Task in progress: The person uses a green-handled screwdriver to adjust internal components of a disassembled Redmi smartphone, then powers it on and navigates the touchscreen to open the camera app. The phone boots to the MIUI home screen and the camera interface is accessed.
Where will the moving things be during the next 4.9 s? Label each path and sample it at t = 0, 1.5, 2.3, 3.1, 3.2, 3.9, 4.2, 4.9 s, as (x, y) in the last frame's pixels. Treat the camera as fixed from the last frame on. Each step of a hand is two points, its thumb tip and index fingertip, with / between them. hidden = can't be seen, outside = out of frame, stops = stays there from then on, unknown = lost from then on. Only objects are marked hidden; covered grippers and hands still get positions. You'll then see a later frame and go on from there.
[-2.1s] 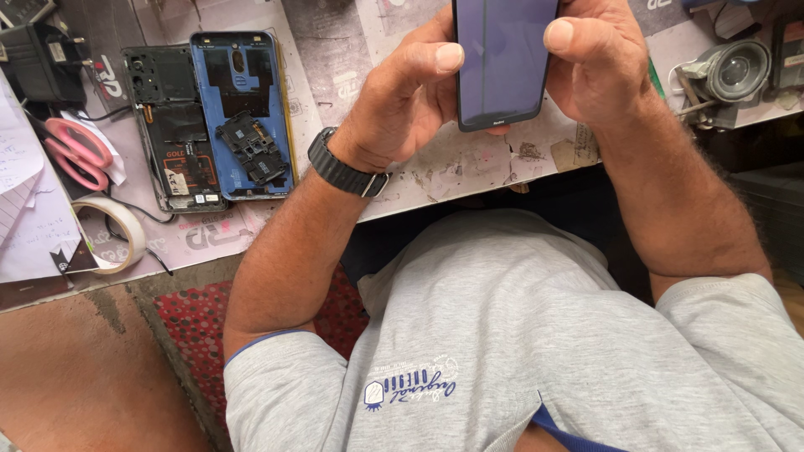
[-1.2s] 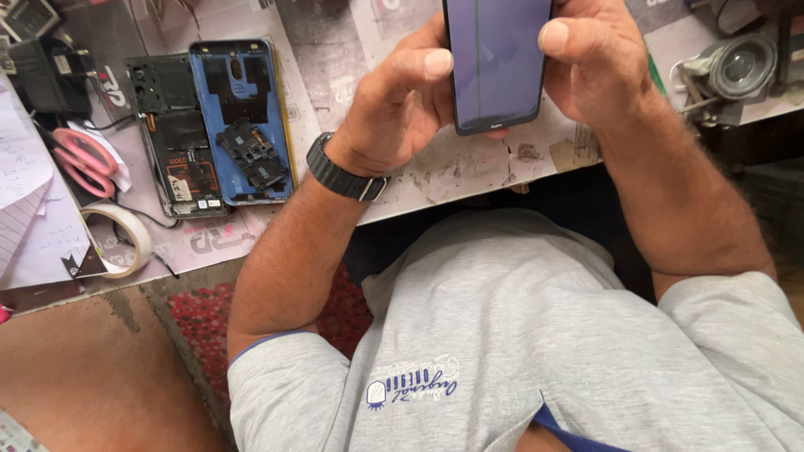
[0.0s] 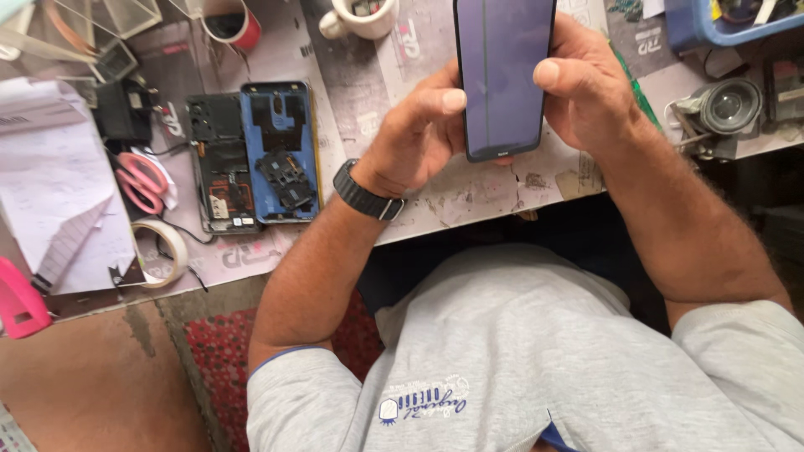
black Redmi smartphone with lit screen: (504, 73) (512, 69) (508, 83) (511, 102) (511, 96) (515, 94) (509, 95) (494, 55)
left hand: (456, 97)/(510, 54) (461, 89)/(514, 42) (457, 103)/(514, 49) (456, 108)/(505, 108) (457, 107)/(507, 101) (462, 111)/(518, 102) (452, 105)/(506, 97) (441, 92)/(502, 29)
right hand: (545, 69)/(504, 39) (549, 55)/(503, 17) (556, 57)/(522, 71) unknown

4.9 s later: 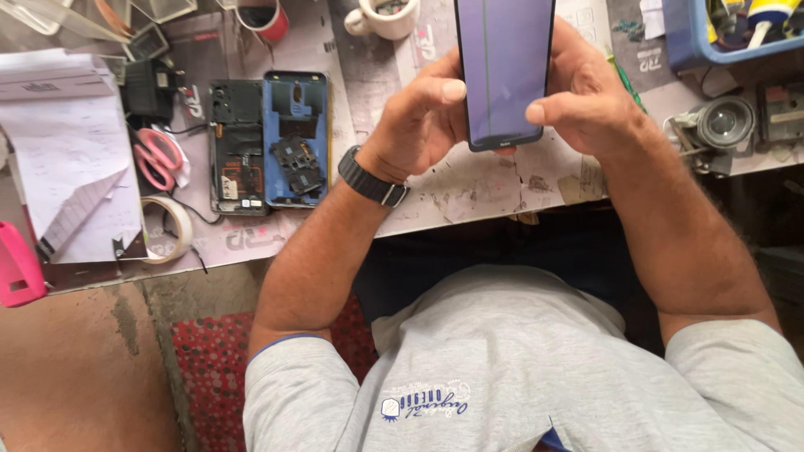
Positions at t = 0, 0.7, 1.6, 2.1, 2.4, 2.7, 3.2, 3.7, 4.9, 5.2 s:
black Redmi smartphone with lit screen: (505, 60) (500, 57) (495, 61) (506, 73) (509, 79) stops
left hand: (454, 87)/(513, 38) (448, 85)/(506, 38) (443, 86)/(501, 34) (455, 93)/(513, 51) (456, 96)/(512, 57) (453, 96)/(510, 60) stops
right hand: (533, 114)/(507, 27) (533, 121)/(507, 26) (533, 128)/(506, 33) (560, 86)/(520, 71) (566, 83)/(524, 94) (567, 85)/(525, 106) (566, 90)/(535, 103) (564, 91)/(529, 106) (566, 95)/(522, 93) (562, 96)/(528, 92)

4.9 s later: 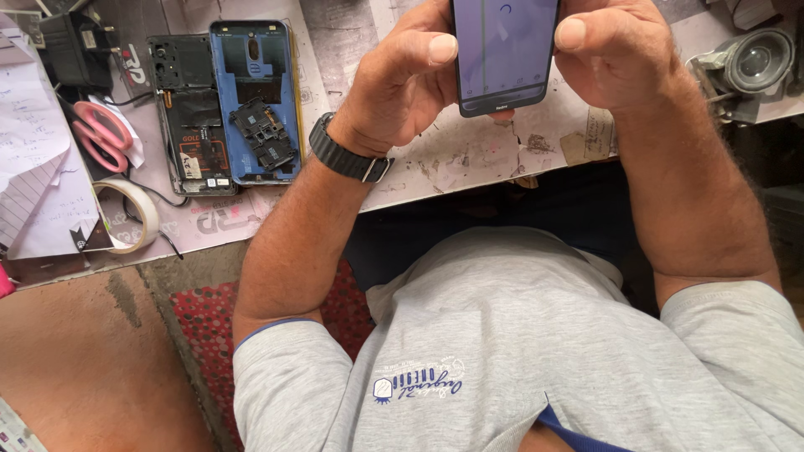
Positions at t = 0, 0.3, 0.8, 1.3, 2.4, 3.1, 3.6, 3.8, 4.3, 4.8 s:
black Redmi smartphone with lit screen: (505, 23) (504, 24) (505, 24) (505, 10) (498, 7) (509, 18) (508, 12) (508, 13) (509, 18) (508, 23)
left hand: (441, 50)/outside (441, 50)/outside (439, 51)/(505, 9) (439, 39)/outside (434, 40)/outside (443, 50)/outside stops
right hand: (572, 36)/(520, 36) (567, 37)/(527, 33) (569, 40)/(525, 20) (554, 37)/outside (548, 34)/outside (561, 37)/outside (558, 37)/outside (561, 37)/outside (560, 40)/outside (566, 41)/(522, 3)

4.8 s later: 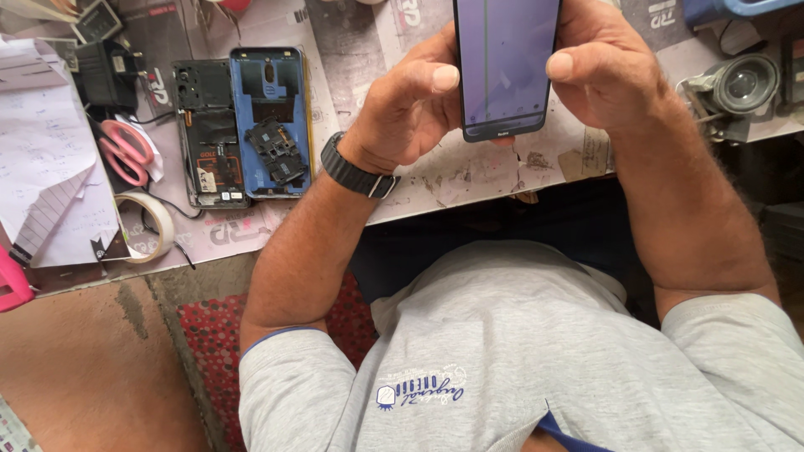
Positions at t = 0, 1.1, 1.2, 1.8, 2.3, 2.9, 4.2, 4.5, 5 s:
left hand: (445, 77)/(509, 18) (444, 79)/(509, 37) (444, 80)/(508, 29) (453, 86)/(521, 40) (459, 85)/(518, 40) (461, 82)/(518, 36) (459, 84)/(514, 39) (458, 84)/(513, 43) (458, 83)/(514, 37)
right hand: (561, 66)/(520, 31) (562, 68)/(523, 51) (561, 69)/(523, 45) (554, 68)/(512, 14) (562, 16)/(499, 1) (534, 23)/(498, 15) (530, 43)/(512, 17) (518, 84)/(508, 15) (524, 29)/(508, 26)

